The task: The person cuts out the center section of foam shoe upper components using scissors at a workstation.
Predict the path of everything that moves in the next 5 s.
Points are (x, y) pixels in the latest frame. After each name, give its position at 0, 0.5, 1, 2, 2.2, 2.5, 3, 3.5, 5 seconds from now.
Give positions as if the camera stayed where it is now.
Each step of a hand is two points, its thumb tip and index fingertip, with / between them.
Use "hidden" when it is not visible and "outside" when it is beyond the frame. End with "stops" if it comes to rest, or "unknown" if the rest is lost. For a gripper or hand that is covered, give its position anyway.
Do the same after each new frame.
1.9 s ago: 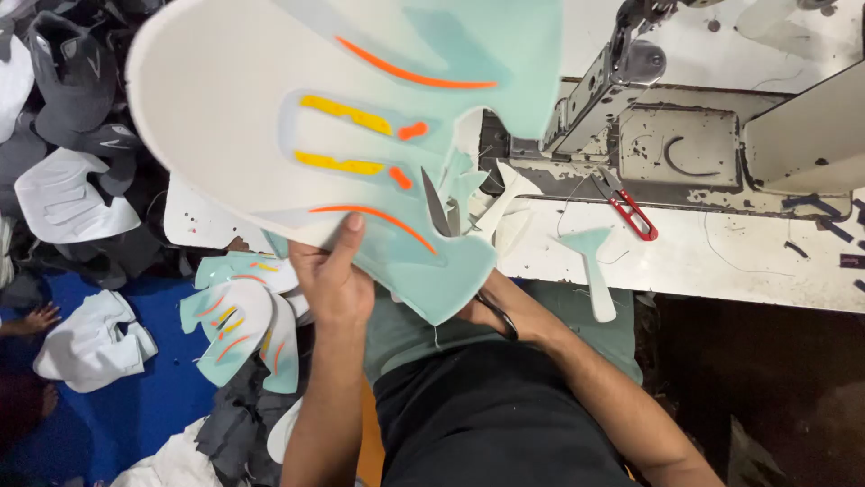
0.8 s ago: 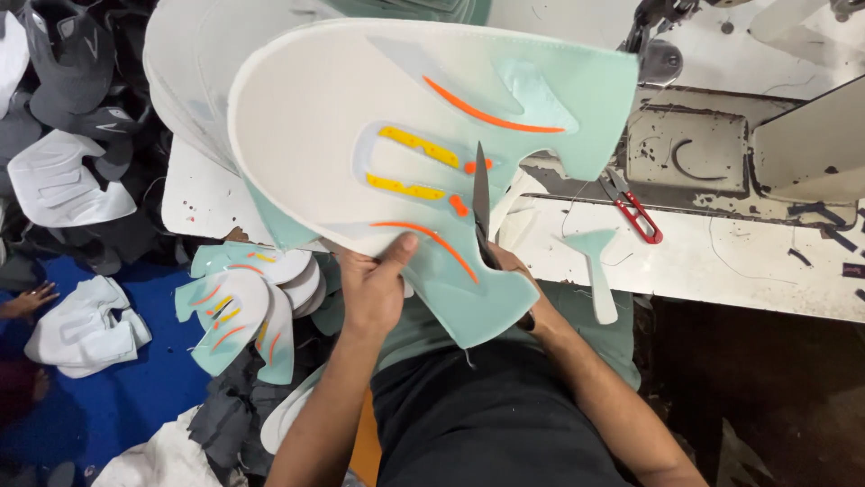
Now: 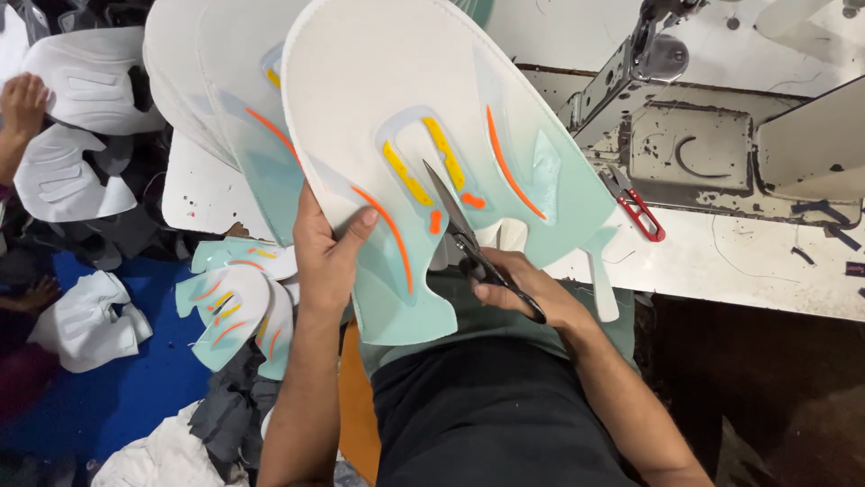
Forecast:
large black-handled scissors: (468, 241) (464, 241) (457, 242) (459, 244) (460, 233) (449, 231) (413, 194) (410, 211) (432, 193)
white and mint foam shoe upper: (424, 162) (424, 165) (437, 178) (430, 184) (450, 211) (439, 213) (419, 212) (430, 225) (464, 184)
left hand: (374, 209)/(344, 170) (377, 209)/(348, 167) (372, 203)/(345, 173) (370, 185)/(345, 149) (388, 208)/(367, 170) (380, 216)/(365, 189) (359, 223)/(328, 178) (347, 232)/(325, 200) (383, 247)/(360, 211)
right hand: (477, 292)/(480, 286) (477, 292)/(481, 287) (456, 292)/(455, 288) (458, 294)/(462, 297) (459, 291)/(447, 259) (445, 291)/(438, 266) (439, 291)/(441, 250) (433, 294)/(429, 272) (448, 289)/(450, 283)

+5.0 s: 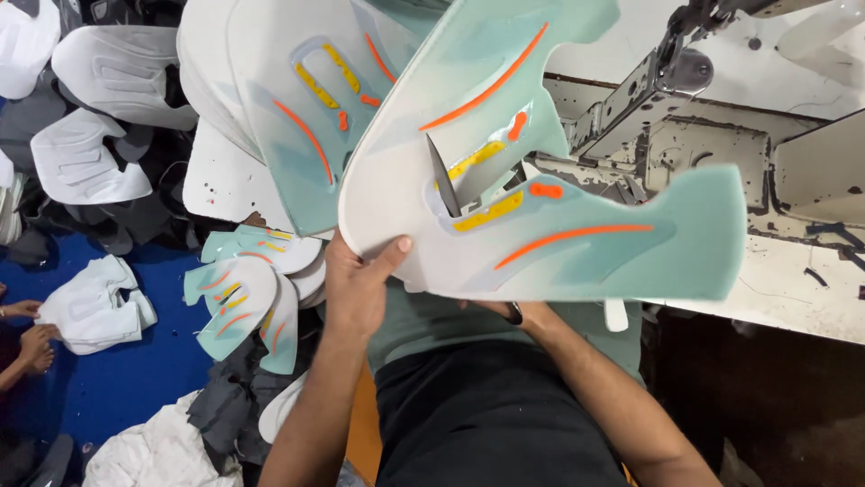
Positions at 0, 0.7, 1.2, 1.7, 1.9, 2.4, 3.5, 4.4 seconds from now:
large black-handled scissors: (447, 191) (447, 196) (447, 185) (461, 195) (475, 194) (476, 197) (468, 198) (489, 208)
white and mint foam shoe upper: (487, 183) (468, 165) (444, 160) (464, 179) (481, 199) (484, 225) (463, 250) (108, 277)
left hand: (402, 240)/(380, 203) (397, 217)/(382, 173) (390, 208)/(380, 183) (415, 220)/(401, 190) (430, 233)/(425, 206) (424, 231)/(422, 212) (411, 226)/(410, 202) (114, 304)/(70, 369)
right hand: (458, 288)/(459, 282) (468, 291)/(461, 265) (475, 284)/(472, 256) (479, 280)/(480, 251) (482, 277)/(484, 247) (507, 286)/(510, 256) (480, 258)/(495, 210) (476, 242)/(486, 260)

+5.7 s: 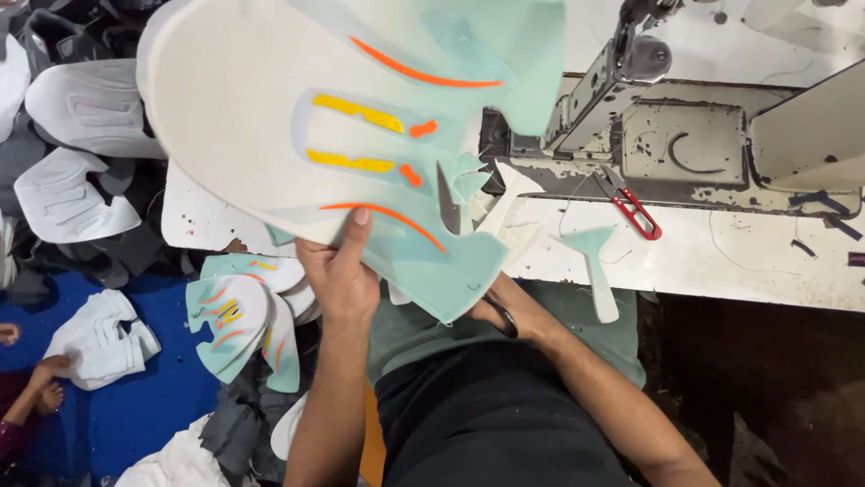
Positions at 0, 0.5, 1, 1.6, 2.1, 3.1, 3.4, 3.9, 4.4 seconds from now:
large black-handled scissors: (450, 214) (464, 213) (474, 233) (472, 234) (473, 242) (452, 242) stops
white and mint foam shoe upper: (354, 138) (384, 149) (411, 164) (408, 160) (427, 166) (412, 168) (431, 184) (436, 188) (432, 197)
left hand: (365, 216)/(351, 195) (390, 222)/(378, 201) (399, 230)/(397, 216) (392, 226)/(389, 207) (391, 218)/(377, 184) (361, 194)/(334, 170) (376, 205)/(352, 176) (380, 209)/(359, 186) (367, 191)/(349, 167)
right hand: (458, 306)/(447, 268) (464, 286)/(465, 256) (472, 280)/(470, 268) (484, 289)/(479, 279) (484, 295)/(477, 290) (461, 295)/(459, 304) (455, 294)/(455, 289) (458, 288)/(464, 289) (456, 291)/(471, 298)

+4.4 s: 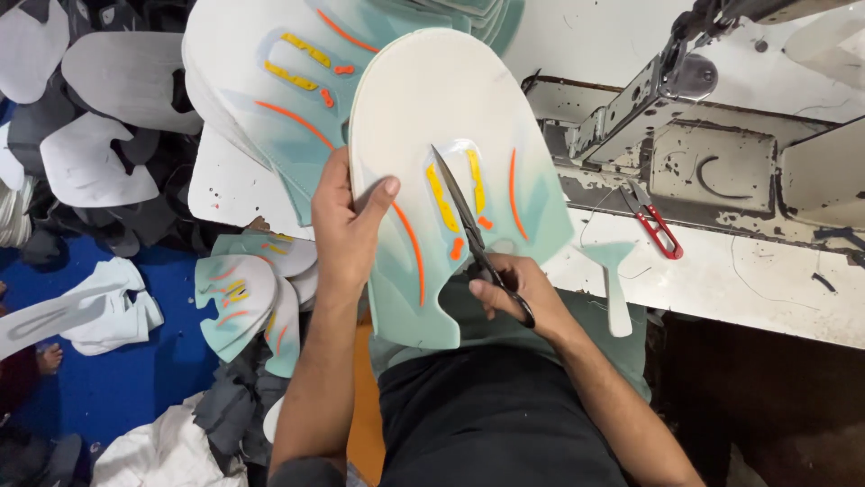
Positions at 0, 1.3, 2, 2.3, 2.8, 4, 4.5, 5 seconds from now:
large black-handled scissors: (474, 239) (449, 184) (435, 181) (430, 190) (438, 184) (457, 192) stops
white and mint foam shoe upper: (458, 189) (461, 209) (464, 188) (462, 199) (468, 179) (482, 176) (450, 160) (449, 173)
left hand: (396, 178)/(379, 153) (401, 217)/(374, 179) (372, 226)/(370, 201) (364, 218)/(343, 193) (373, 214)/(353, 179) (414, 229)/(391, 188) (423, 236)/(416, 213) (411, 223)/(391, 194)
right hand: (472, 286)/(484, 294) (474, 284)/(479, 254) (459, 289)/(452, 268) (453, 297)/(440, 280) (457, 293)/(459, 298) (458, 286)/(458, 266) (465, 291)/(467, 249) (469, 284)/(470, 244)

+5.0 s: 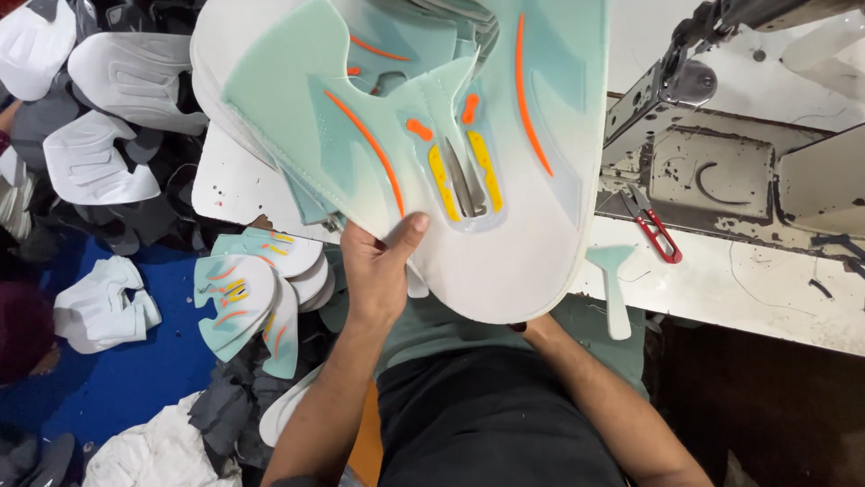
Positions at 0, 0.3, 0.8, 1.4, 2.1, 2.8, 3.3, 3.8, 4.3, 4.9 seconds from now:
large black-handled scissors: (464, 189) (472, 197) (488, 199) (491, 204) (488, 206) (494, 215) (498, 214) (493, 220) (476, 200) (485, 198)
white and mint foam shoe upper: (464, 173) (475, 191) (498, 218) (495, 237) (479, 259) (53, 253) (244, 294) stops
white and mint foam shoe upper: (223, 81) (223, 81) (223, 81) (223, 81) (223, 81) (223, 81) (324, 69) (356, 32) (421, 96) (428, 113)
left hand: (423, 222)/(404, 192) (431, 233)/(424, 207) (439, 228)/(435, 205) (438, 235)/(437, 218) (430, 239)/(430, 217) (63, 289)/(44, 298) (292, 125)/(195, 118) (335, 161)/(286, 126) (404, 207)/(387, 175) (423, 217)/(409, 186)
right hand: (474, 285)/(477, 246) (488, 289)/(488, 254) (510, 277)/(496, 250) (510, 257)/(501, 229) (512, 262)/(509, 229) (482, 251)/(490, 270) (484, 253)/(491, 267) (483, 267)/(488, 273) (472, 294)/(465, 261) (489, 291)/(484, 279)

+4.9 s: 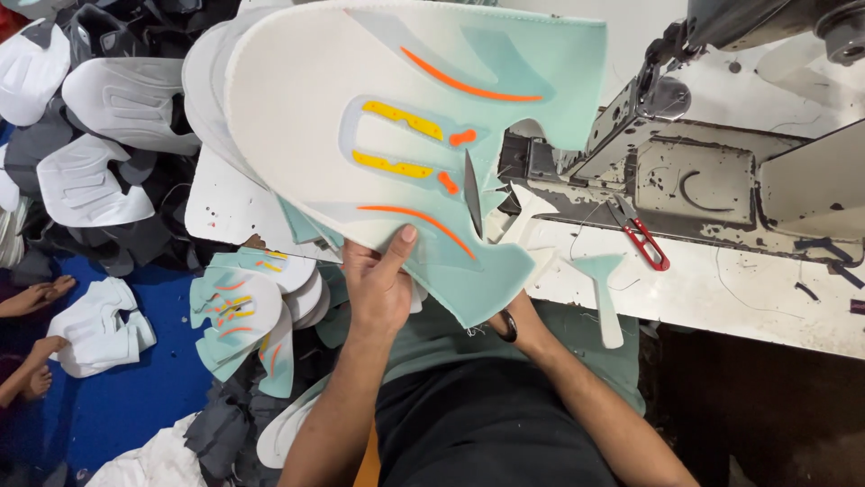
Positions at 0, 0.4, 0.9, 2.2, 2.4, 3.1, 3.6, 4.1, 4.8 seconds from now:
large black-handled scissors: (474, 211) (484, 232) (492, 236) (469, 248) (468, 248) (463, 252) (464, 255) (461, 256) (458, 251)
white and mint foam shoe upper: (399, 143) (414, 154) (431, 169) (436, 175) (432, 176) (442, 198) (446, 212) (435, 207) (438, 235)
left hand: (410, 234)/(396, 204) (417, 240)/(408, 209) (431, 248)/(432, 224) (384, 223)/(367, 188) (382, 226)/(364, 189) (386, 215)/(368, 189) (394, 227)/(376, 196) (378, 191)/(356, 159) (387, 225)/(375, 202)
right hand: (482, 303)/(477, 291) (484, 293)/(494, 264) (484, 281)/(479, 278) (476, 299)/(480, 296) (476, 299)/(482, 294) (457, 305)/(459, 298) (462, 305)/(465, 302) (455, 304)/(461, 303) (459, 307)/(451, 296)

